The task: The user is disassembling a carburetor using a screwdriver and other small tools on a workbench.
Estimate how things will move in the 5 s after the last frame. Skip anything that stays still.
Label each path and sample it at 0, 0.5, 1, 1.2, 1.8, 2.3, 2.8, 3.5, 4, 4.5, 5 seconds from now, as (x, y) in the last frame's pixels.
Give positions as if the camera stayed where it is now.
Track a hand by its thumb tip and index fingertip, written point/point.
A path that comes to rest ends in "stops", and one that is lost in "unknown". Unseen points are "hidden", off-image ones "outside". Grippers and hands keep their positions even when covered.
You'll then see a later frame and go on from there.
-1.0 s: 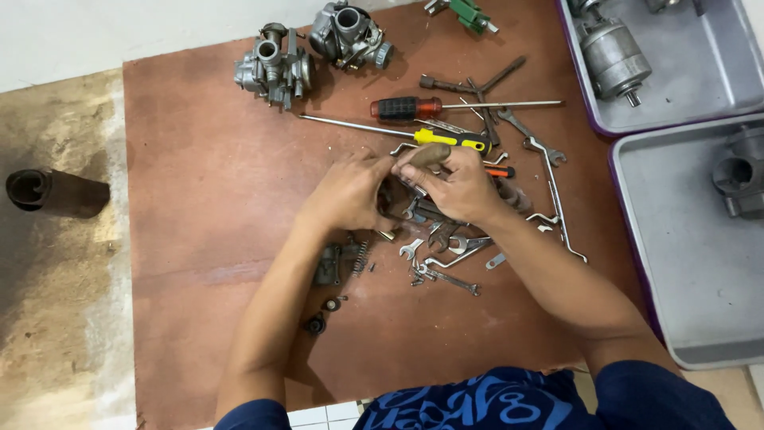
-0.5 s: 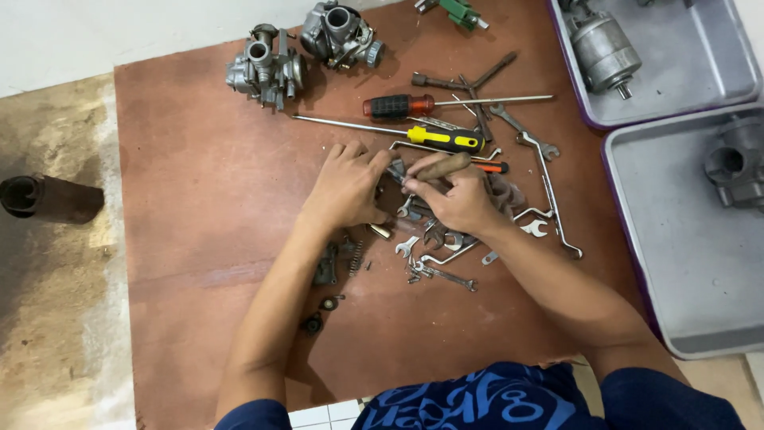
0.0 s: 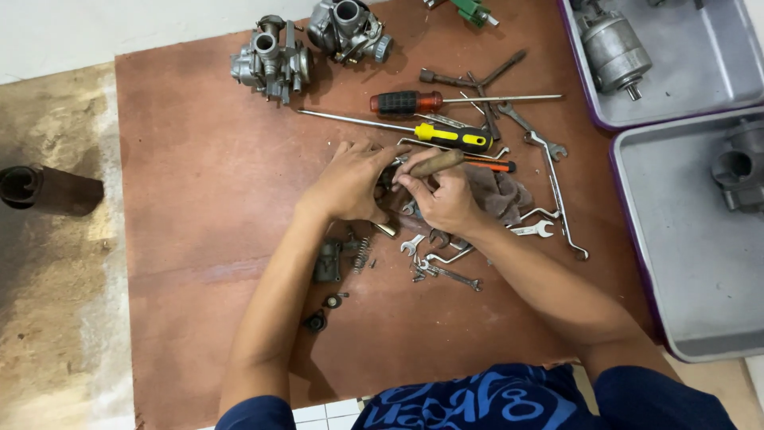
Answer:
open grey carburetor body: (382, 185) (379, 187) (379, 186) (378, 186) (368, 177) (340, 161) (339, 156) (338, 155) (338, 161) (338, 165) (335, 171)
wooden-handled tool: (433, 164) (429, 166) (413, 172) (410, 174) (412, 150) (389, 177) (371, 177) (382, 187) (390, 196) stops
left hand: (383, 224)/(406, 146) (378, 218)/(401, 157) (377, 219)/(396, 167) (379, 217)/(397, 164) (371, 204)/(387, 163) (347, 189)/(354, 148) (350, 186)/(354, 149) (348, 186)/(354, 146) (350, 190)/(354, 151) (345, 196)/(359, 143) (297, 134)/(353, 133)
right hand: (404, 178)/(408, 169) (400, 179)/(402, 173) (392, 186)/(398, 178) (392, 188)/(395, 180) (424, 167)/(426, 151) (383, 184)/(388, 173) (360, 175)/(367, 171) (381, 201)/(386, 194) (388, 274)/(395, 266) (377, 224)/(373, 203) (353, 192)/(327, 162)

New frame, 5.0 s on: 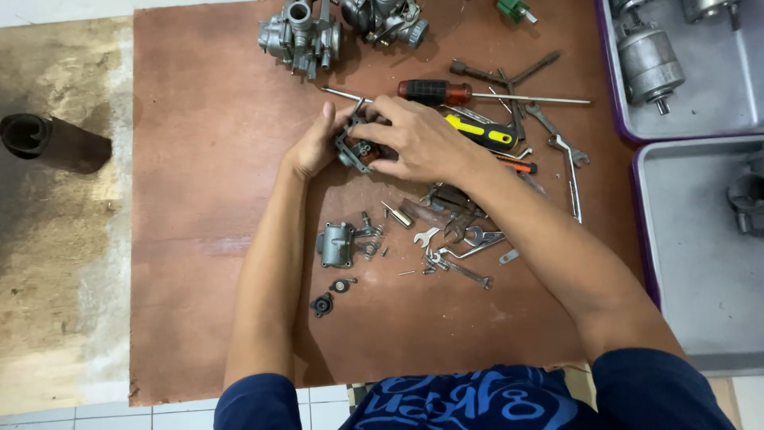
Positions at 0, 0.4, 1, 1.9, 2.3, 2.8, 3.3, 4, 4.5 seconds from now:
brown carburetor float: (366, 150) (402, 174) (402, 234) stops
right hand: (376, 168)/(354, 133) (390, 193)/(378, 152) (406, 258)/(381, 222) (372, 146)/(375, 142) (381, 177)/(387, 174) (409, 261)/(410, 255) (431, 184)/(439, 176) (440, 168)/(446, 155) (435, 159)/(446, 148)

